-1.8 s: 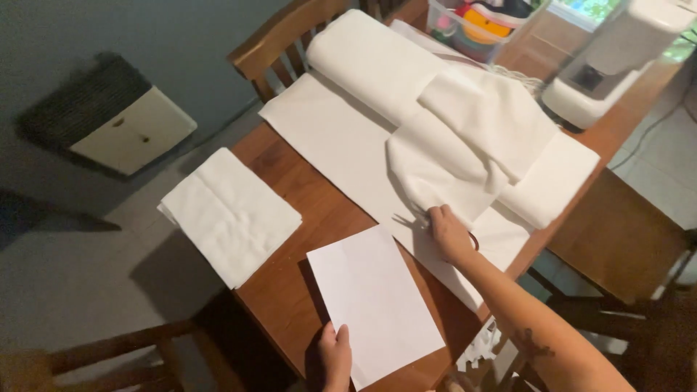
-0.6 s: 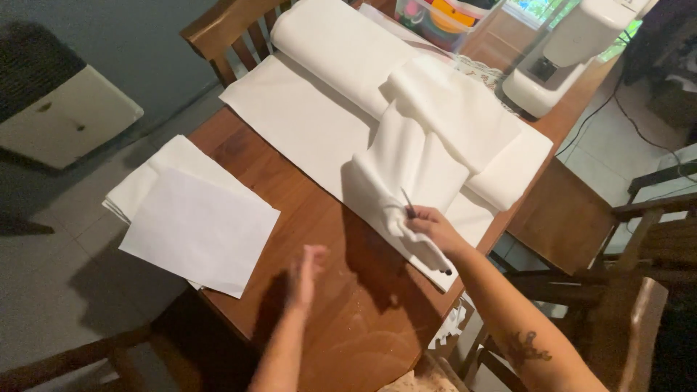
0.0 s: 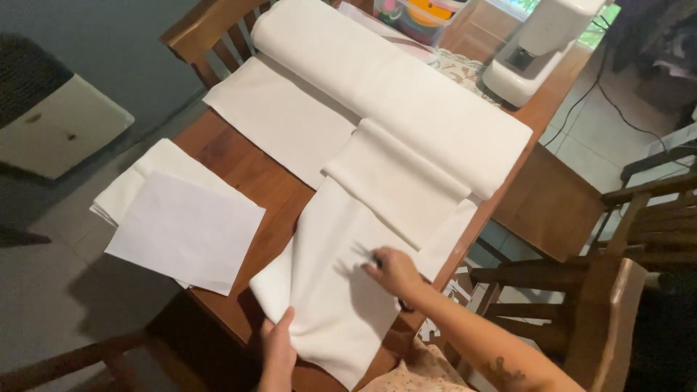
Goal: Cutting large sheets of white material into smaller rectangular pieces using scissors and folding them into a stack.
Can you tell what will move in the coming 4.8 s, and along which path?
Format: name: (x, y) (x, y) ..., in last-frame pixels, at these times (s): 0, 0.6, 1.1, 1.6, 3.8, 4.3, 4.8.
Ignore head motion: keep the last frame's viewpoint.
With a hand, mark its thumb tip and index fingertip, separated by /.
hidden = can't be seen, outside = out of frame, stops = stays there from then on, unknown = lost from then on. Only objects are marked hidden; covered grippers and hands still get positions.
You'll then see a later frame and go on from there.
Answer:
scissors with red and black handles: (377, 262) (379, 203) (475, 106) (451, 108) hidden hidden (508, 135)
long white fabric strip: (354, 240) (335, 270) (364, 228) (362, 224) (368, 217) (368, 220) (372, 213)
left hand: (291, 309)/(285, 305) (237, 313)/(229, 319) (224, 315)/(217, 310) (216, 322)/(203, 307) (299, 384)/(293, 391) (307, 386)/outside outside
right hand: (363, 266)/(372, 266) (373, 206)/(378, 201) (469, 108)/(477, 109) (436, 106)/(452, 112) unknown

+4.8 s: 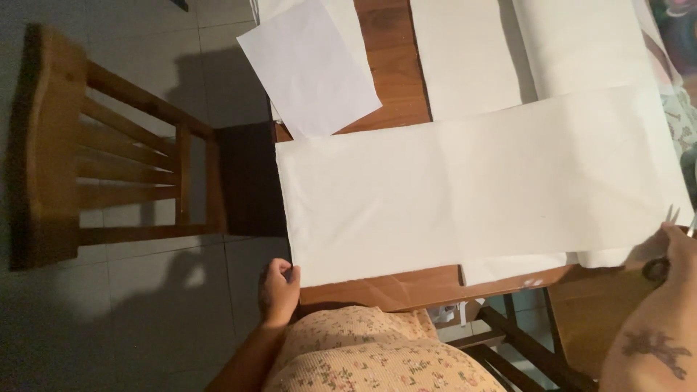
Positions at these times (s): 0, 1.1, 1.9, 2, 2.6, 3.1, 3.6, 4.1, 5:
scissors with red and black handles: (669, 231) (387, 125) (418, 255) (407, 262) (403, 276) (415, 278) (367, 284) (420, 306) (407, 306)
white paper template sheet: (309, 72) (306, 75) (342, 197) (334, 205) (335, 211) (332, 209) (330, 201) stops
long white fabric strip: (468, 191) (483, 191) stops
left hand: (296, 269)/(288, 269) (331, 183)/(319, 152) (285, 227)/(285, 224) (289, 232)/(287, 231) (297, 238)/(291, 238) (315, 249)/(300, 235) (344, 239)/(371, 247) (401, 296)/(398, 251) (380, 273)/(390, 249)
right hand: (659, 220)/(693, 234) (366, 107)/(380, 108) (398, 244)/(405, 248) (388, 252)/(396, 256) (383, 266)/(391, 271) (404, 268)/(406, 272) (384, 307)/(384, 293) (405, 330)/(420, 331) (395, 331)/(407, 341)

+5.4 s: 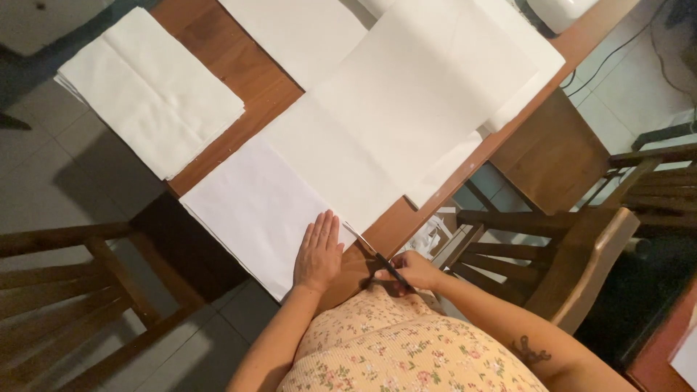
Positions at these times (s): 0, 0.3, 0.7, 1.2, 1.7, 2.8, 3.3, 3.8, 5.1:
scissors with red and black handles: (376, 254) (375, 253) (372, 252) (369, 250) (367, 247) (364, 242) (360, 238) (357, 236) (352, 230)
left hand: (342, 243)/(336, 218) (341, 243)/(336, 218) (341, 243)/(337, 218) (341, 244)/(337, 219) (341, 244)/(336, 219) (326, 234)/(306, 210) stops
right hand: (376, 278)/(392, 280) (374, 279)/(393, 284) (371, 276)/(390, 283) (365, 276)/(381, 278) (364, 268)/(383, 275) (361, 265)/(381, 273) (356, 260)/(375, 269) (355, 257)/(373, 273) (351, 250)/(365, 259)

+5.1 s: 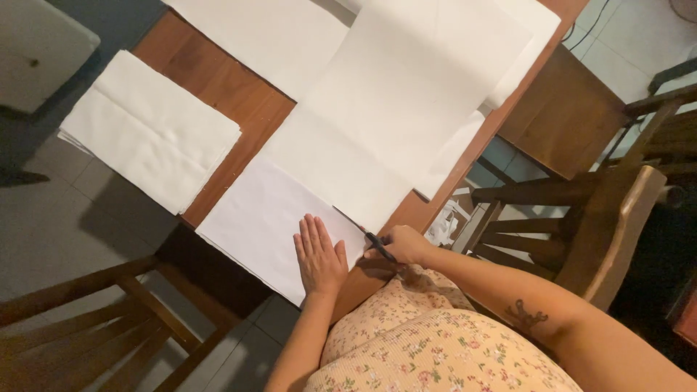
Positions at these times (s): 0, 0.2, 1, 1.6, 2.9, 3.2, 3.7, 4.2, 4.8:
scissors with red and black handles: (367, 233) (360, 229) (353, 224) (351, 223) (347, 222) (339, 215) (336, 213) (326, 206) (317, 199)
left hand: (342, 241)/(317, 219) (341, 241)/(317, 219) (340, 241)/(317, 219) (340, 241)/(317, 219) (391, 266)/(374, 243) (380, 267)/(368, 239) (380, 270)/(369, 246) (381, 268)/(367, 233) (384, 268)/(369, 227)
right hand: (369, 253)/(385, 260) (363, 249)/(377, 256) (356, 244)/(368, 248) (354, 243)/(368, 248) (352, 239)/(366, 246) (342, 233)/(358, 237) (336, 231)/(353, 235) (333, 225)/(344, 230) (323, 217)/(335, 223)

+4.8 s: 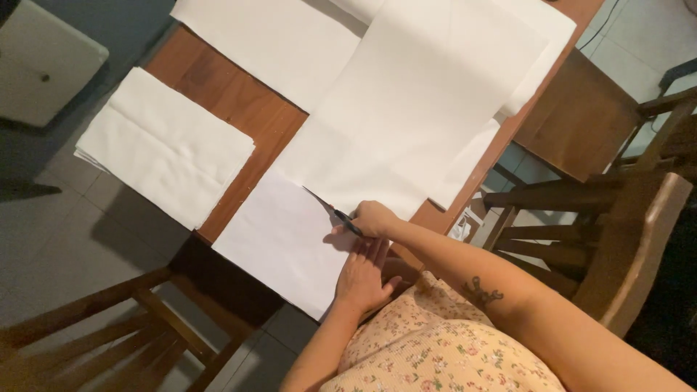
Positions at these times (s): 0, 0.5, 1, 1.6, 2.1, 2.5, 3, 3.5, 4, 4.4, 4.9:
scissors with red and black handles: (334, 211) (325, 205) (317, 199) (308, 194) (301, 189) (292, 186) (285, 181) (281, 180) (321, 182) (371, 217) (380, 208)
white paper template sheet: (286, 240) (286, 240) (286, 240) (286, 240) (286, 240) (286, 240) (286, 240) (286, 240) (286, 240) (308, 244) (314, 238)
left hand: (403, 280)/(386, 238) (403, 279)/(385, 241) (402, 281)/(384, 242) (402, 281)/(384, 244) (402, 281)/(384, 243) (401, 280)/(383, 244) (400, 280)/(384, 243) (400, 281)/(383, 245) (341, 243)/(328, 227) (267, 229)/(244, 211) (262, 217)/(251, 209)
right hand: (341, 230)/(353, 235) (333, 226)/(346, 235) (324, 218)/(339, 233) (322, 212)/(332, 226) (311, 204)/(324, 220) (298, 199)/(316, 216) (291, 199)/(310, 212) (293, 197)/(305, 203) (329, 206)/(339, 208) (385, 239)/(388, 231) (370, 233)/(378, 209)

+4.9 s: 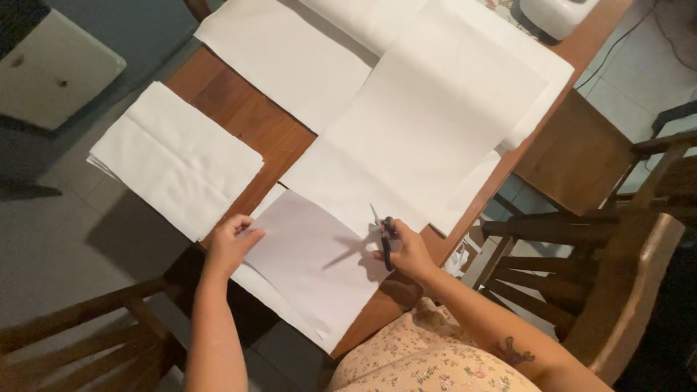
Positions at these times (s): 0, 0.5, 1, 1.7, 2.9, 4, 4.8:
scissors with red and black handles: (383, 233) (413, 151) (409, 153) (385, 172) (385, 172) (385, 172) (399, 177)
white paper template sheet: (316, 259) (357, 185) (354, 188) (354, 188) (354, 188) (354, 188) (368, 199)
cut white fabric rectangle: (289, 305) (289, 305) (293, 273) (282, 275) (148, 166) (180, 165) (180, 165)
left hand: (265, 235)/(255, 226) (254, 227)/(224, 221) (261, 279)/(229, 284) (234, 270)/(227, 272) (107, 160)/(112, 174) (301, 254)/(299, 247) (338, 220)/(329, 223)
right hand: (371, 257)/(381, 233) (408, 177)/(415, 173) (416, 175)/(413, 170) (364, 207)/(358, 195) (182, 113)/(198, 96) (383, 196)/(383, 192) (419, 186)/(415, 179)

